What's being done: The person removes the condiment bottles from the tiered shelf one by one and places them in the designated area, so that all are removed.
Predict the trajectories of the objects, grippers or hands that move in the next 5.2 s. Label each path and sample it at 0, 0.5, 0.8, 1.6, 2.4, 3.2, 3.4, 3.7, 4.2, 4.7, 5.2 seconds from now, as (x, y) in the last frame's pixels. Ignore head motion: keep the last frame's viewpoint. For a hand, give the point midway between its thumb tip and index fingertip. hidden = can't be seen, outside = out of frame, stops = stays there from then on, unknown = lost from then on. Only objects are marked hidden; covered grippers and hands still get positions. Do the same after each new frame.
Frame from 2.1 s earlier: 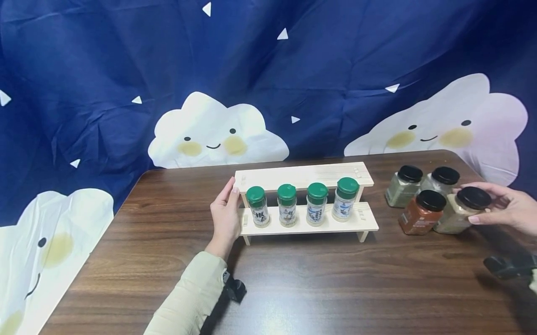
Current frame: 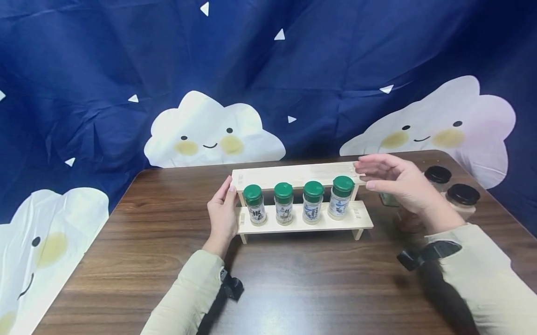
larger green-capped shaker with blue label: (340, 198) (340, 198) (340, 197) (340, 198) (354, 192) (406, 194) (418, 196) (441, 202) (471, 220) (475, 231) (471, 237)
right hand: (368, 173) (349, 185) (348, 188) (347, 187) (362, 180) (417, 183) (431, 185) (455, 191) (488, 208) (491, 218) (486, 228)

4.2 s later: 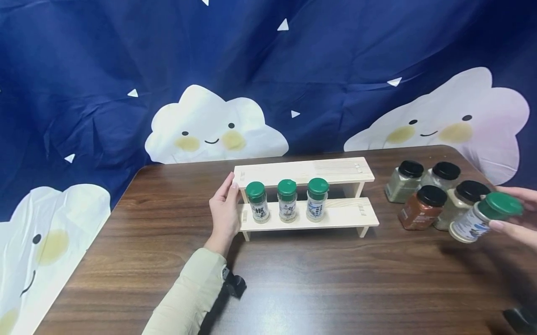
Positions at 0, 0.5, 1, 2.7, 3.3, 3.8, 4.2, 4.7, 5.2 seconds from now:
larger green-capped shaker with blue label: (482, 219) (487, 231) (484, 237) (493, 241) stops
right hand: (499, 206) (502, 216) (497, 227) unknown

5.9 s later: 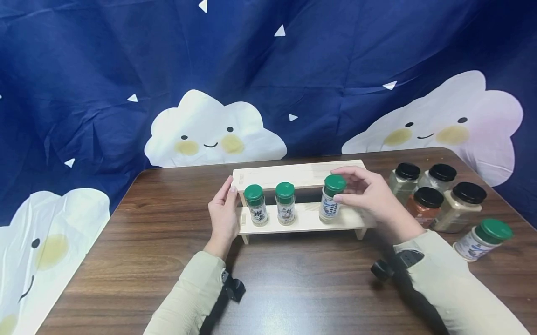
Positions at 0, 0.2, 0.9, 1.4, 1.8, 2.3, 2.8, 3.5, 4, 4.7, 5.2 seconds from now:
green-capped shaker with blue lettering: (331, 198) (340, 198) (381, 205) (409, 221) (425, 232) (435, 236) stops
right hand: (338, 186) (348, 185) (392, 192) (423, 208) (437, 220) (448, 226) (446, 224) (445, 223) (450, 213) (393, 186) (337, 192)

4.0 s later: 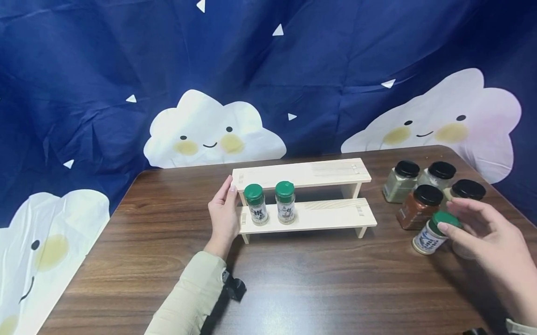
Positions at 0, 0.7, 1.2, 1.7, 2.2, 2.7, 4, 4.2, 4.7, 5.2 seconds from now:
green-capped shaker with gray label: (285, 202) (285, 202) (285, 202) (285, 202) (285, 202) (285, 202) (295, 203) (299, 202) (319, 204) (348, 209)
right hand: (450, 211) (393, 184) (337, 190) (309, 199) (294, 203) (291, 201) (299, 202) (303, 203) (323, 206) (354, 209)

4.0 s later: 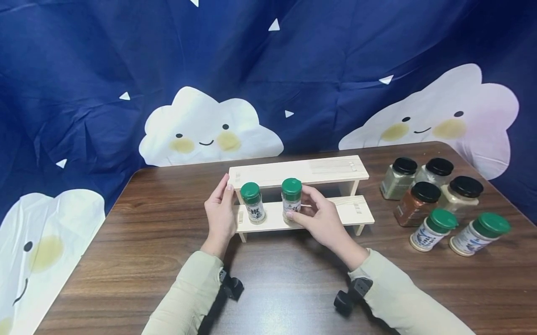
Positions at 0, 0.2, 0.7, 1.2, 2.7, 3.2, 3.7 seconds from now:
green-capped shaker with gray label: (292, 201) (297, 201) (316, 202) (345, 207) hidden hidden (500, 267)
right hand: (296, 200) (301, 201) (320, 204) (352, 208) unknown

